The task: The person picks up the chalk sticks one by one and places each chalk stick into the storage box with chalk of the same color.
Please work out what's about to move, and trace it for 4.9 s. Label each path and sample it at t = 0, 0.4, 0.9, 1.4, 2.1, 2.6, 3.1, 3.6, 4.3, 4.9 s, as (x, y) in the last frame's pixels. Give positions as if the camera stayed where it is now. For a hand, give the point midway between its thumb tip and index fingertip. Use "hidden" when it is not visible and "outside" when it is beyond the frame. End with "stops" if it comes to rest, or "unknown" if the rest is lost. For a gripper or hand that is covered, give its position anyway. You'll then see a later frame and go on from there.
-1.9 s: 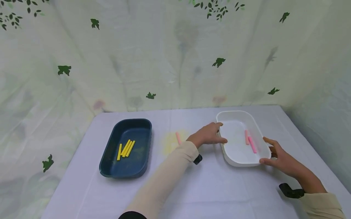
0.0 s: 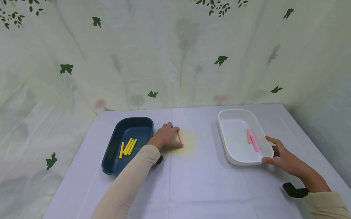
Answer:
pink chalk stick: (180, 136) (180, 137) (177, 131) (185, 114) (208, 119) (231, 134) (227, 131) (226, 132) (226, 131) (248, 138)
left hand: (176, 137) (176, 137) (174, 131) (181, 116) (204, 119) (226, 134) (222, 131) stops

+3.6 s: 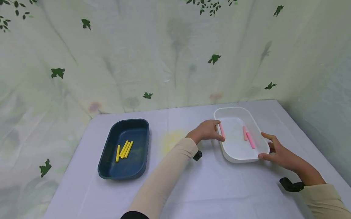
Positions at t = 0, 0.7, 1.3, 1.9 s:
pink chalk stick: (222, 130) (221, 130) (243, 135) (243, 135)
left hand: (217, 131) (216, 130) (217, 130) (206, 143)

